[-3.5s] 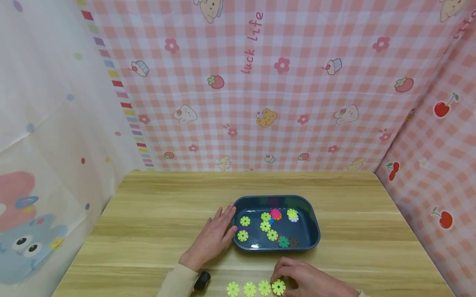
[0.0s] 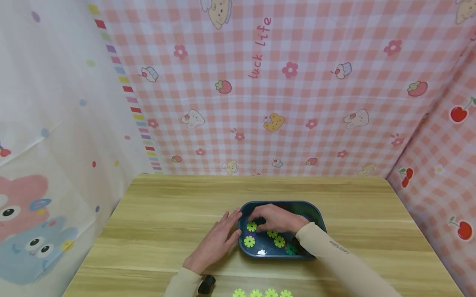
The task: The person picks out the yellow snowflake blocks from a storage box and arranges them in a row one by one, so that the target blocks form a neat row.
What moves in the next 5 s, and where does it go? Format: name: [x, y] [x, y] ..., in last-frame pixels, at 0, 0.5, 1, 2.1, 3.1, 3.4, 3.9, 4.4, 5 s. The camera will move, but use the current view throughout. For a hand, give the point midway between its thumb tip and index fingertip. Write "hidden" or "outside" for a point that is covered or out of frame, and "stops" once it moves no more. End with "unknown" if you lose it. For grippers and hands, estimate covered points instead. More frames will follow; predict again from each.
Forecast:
yellow snowflake block: [251, 226] [251, 226] [253, 228] [260, 217] [278, 233] [288, 243] [295, 272] [303, 286] [304, 293]
right hand: [250, 223] [249, 225] [250, 226] [257, 215] [274, 230] [283, 241] [289, 268] [297, 280] [298, 287]

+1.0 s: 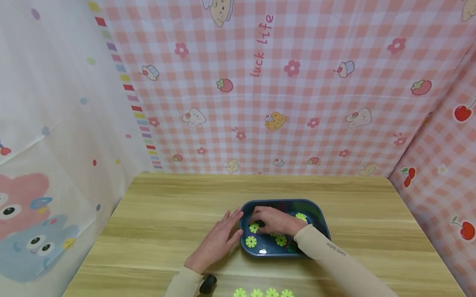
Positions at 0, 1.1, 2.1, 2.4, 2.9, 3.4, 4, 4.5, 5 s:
yellow snowflake block: [254, 227] [261, 216] [279, 233] [289, 243] [296, 272] [304, 286] [306, 293] stops
right hand: [251, 225] [258, 215] [275, 229] [284, 241] [290, 268] [298, 280] [300, 286] stops

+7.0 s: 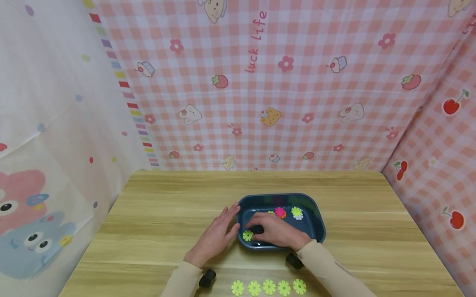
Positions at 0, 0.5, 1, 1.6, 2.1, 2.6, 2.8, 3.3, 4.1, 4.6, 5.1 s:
yellow snowflake block: [248, 235] [248, 235] [249, 233] [258, 227] [269, 232] [283, 242] [288, 246] [299, 257] [312, 272] [315, 283] [315, 285]
right hand: [246, 229] [246, 232] [245, 230] [254, 225] [264, 230] [277, 240] [281, 245] [291, 255] [303, 268] [307, 277] [307, 280]

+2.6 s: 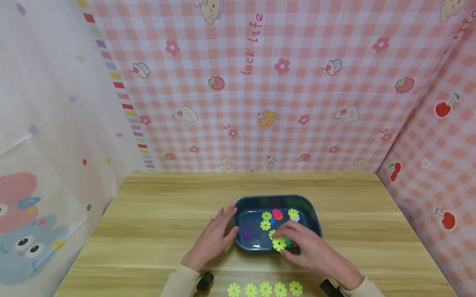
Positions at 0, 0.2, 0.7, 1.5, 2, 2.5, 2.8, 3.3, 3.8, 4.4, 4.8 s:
yellow snowflake block: [279, 243] [284, 248] [295, 258] [308, 274] [311, 285] stops
right hand: [273, 242] [278, 247] [288, 256] [299, 269] [303, 278] [303, 281] [304, 281] [304, 281] [295, 243] [281, 212] [277, 213]

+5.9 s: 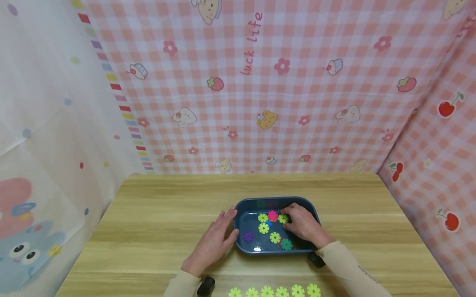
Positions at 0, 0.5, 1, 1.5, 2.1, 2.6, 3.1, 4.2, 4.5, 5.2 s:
yellow snowflake block: [283, 219] [283, 221] [283, 218] [286, 220] [294, 227] [301, 233] [314, 245] [328, 279] [327, 283] [328, 287]
right hand: [279, 216] [279, 219] [279, 217] [281, 218] [289, 225] [296, 231] [307, 242] [320, 276] [321, 277] [321, 282]

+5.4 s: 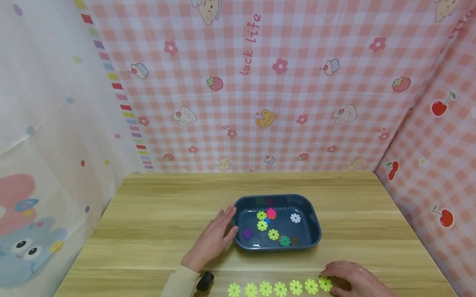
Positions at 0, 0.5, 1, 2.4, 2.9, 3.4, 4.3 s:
right hand: [319, 278] [311, 262] [288, 232] [259, 220] stops

